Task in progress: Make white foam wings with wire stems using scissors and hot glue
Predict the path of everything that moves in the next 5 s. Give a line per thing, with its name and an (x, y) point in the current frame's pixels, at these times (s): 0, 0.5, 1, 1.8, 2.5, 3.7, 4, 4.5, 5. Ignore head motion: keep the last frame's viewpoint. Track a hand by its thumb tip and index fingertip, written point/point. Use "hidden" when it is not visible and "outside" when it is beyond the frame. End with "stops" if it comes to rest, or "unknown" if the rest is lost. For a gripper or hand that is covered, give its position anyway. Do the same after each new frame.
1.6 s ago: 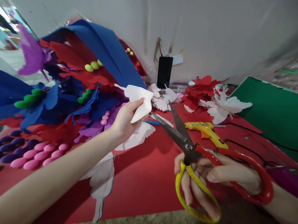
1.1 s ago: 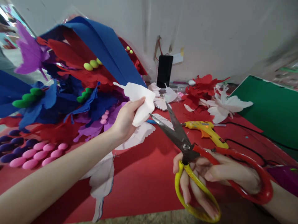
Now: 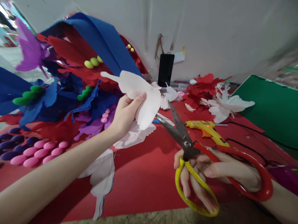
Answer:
red and yellow handled scissors: (195, 156) (194, 152) (193, 150) (188, 151) (189, 151) (186, 154) (187, 153) (190, 151) (174, 109)
white foam wing: (143, 97) (150, 106) (158, 121) (158, 123) (159, 122) (160, 126) (161, 129) (160, 134) (164, 154)
left hand: (146, 93)/(147, 97) (155, 103)/(156, 105) (164, 117)/(159, 125) (163, 121)/(158, 129) (165, 121)/(158, 128) (165, 124)/(160, 131) (168, 127)/(161, 134) (168, 133)/(164, 138) (172, 154)/(156, 156)
right hand: (206, 181)/(177, 166) (197, 176)/(175, 158) (190, 168)/(178, 162) (198, 177)/(175, 169) (201, 181)/(173, 170) (192, 179)/(177, 168) (182, 155)/(173, 165) (185, 155)/(179, 165) unknown

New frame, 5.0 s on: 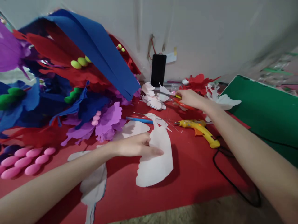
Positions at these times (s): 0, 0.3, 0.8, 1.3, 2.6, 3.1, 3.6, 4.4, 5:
red and yellow handled scissors: (167, 110) (164, 101) (163, 105) stops
white foam wing: (157, 156) (157, 157) (158, 151) (156, 145) (164, 143) (165, 142) (165, 143) (165, 141) (180, 168)
white foam wing: hidden hidden hidden hidden hidden hidden hidden (153, 135) (141, 120)
left hand: (164, 155)/(149, 158) (165, 155)/(143, 152) (161, 147)/(156, 152) (162, 144)/(158, 149) (166, 139)/(163, 147) (165, 138)/(163, 147) (166, 139)/(161, 148) (149, 132)/(146, 139) (131, 120)/(133, 124)

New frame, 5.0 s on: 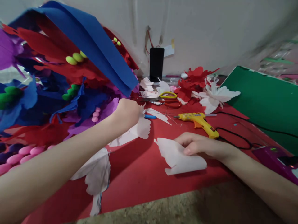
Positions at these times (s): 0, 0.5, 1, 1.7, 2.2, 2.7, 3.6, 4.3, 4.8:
white foam wing: (179, 157) (179, 162) (180, 161) (171, 143) (164, 144) (163, 149) (159, 159) stops
white foam wing: (141, 116) (132, 120) stops
thin white wire: hidden hidden hidden hidden hidden hidden (163, 161) (159, 173) (160, 167)
left hand: (131, 115)/(133, 119) (165, 129)/(167, 132) (167, 157)/(160, 156) (159, 151)/(166, 148) (160, 154)/(164, 153) (160, 156)/(162, 161) (150, 163)/(163, 158) (156, 167)/(161, 158) (163, 180)/(160, 159)
right hand: (180, 155)/(176, 158) (179, 161)/(181, 165) (169, 148)/(170, 157) (167, 138)/(175, 151) (169, 111)/(165, 112) (164, 113)/(164, 113) (169, 154)/(169, 157) (166, 162)/(166, 165) (168, 159)/(169, 162)

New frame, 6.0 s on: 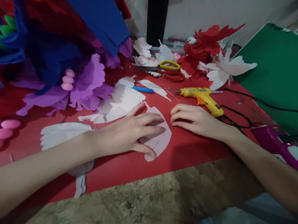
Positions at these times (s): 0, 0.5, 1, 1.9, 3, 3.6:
white foam wing: (157, 134) (155, 135) (155, 134) (153, 131) (150, 129) (150, 129)
thin white wire: hidden hidden (166, 131) (168, 129) (181, 117) (186, 113)
left hand: (161, 161)/(165, 133) (157, 154)/(164, 133) (157, 155)/(165, 132) (159, 136)/(160, 133) (164, 125)/(167, 127) (167, 123)/(165, 127)
right hand: (173, 123)/(171, 126) (172, 124)/(171, 127) (171, 124)/(169, 126) (173, 122)/(172, 127) (188, 106)/(184, 110) (169, 74)/(160, 67)

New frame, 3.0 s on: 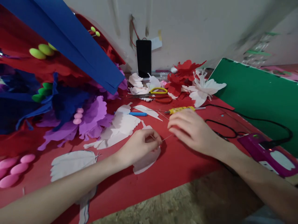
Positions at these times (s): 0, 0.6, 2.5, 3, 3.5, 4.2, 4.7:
red and yellow handled scissors: (153, 95) (151, 94) hidden (178, 129) (177, 128) (179, 118) (154, 95)
thin white wire: (167, 138) (171, 134) (163, 106) (163, 110) (163, 112) (165, 126) hidden
left hand: (157, 145)/(160, 146) (159, 143)/(158, 146) (156, 115)/(154, 123) (158, 119)/(156, 124) (157, 122)/(159, 128) (163, 124)/(159, 138) (166, 135)/(167, 145)
right hand: (172, 127)/(171, 130) (160, 98)/(151, 93) unknown

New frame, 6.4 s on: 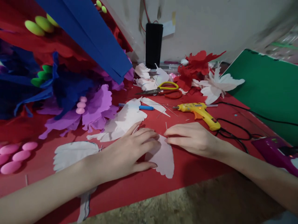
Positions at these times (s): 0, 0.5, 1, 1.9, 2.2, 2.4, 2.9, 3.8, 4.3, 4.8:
thin white wire: (166, 127) (163, 136) (164, 144) (165, 154) (162, 146) (163, 144) (165, 163) (167, 155) stops
left hand: (156, 166)/(159, 150) (154, 164)/(160, 142) (161, 155)/(163, 138) (169, 172)/(169, 140) (168, 170)/(168, 136) (159, 152)/(166, 132) (166, 161)/(166, 138) (166, 165)/(166, 145) stops
right hand: (172, 142)/(169, 144) (167, 149)/(167, 150) (181, 156)/(171, 155) (179, 158)/(170, 156) (179, 157)/(170, 155) (179, 156)/(170, 155) (179, 159)/(167, 155) (180, 149)/(169, 146) (179, 152)/(167, 149) (180, 155)/(167, 153)

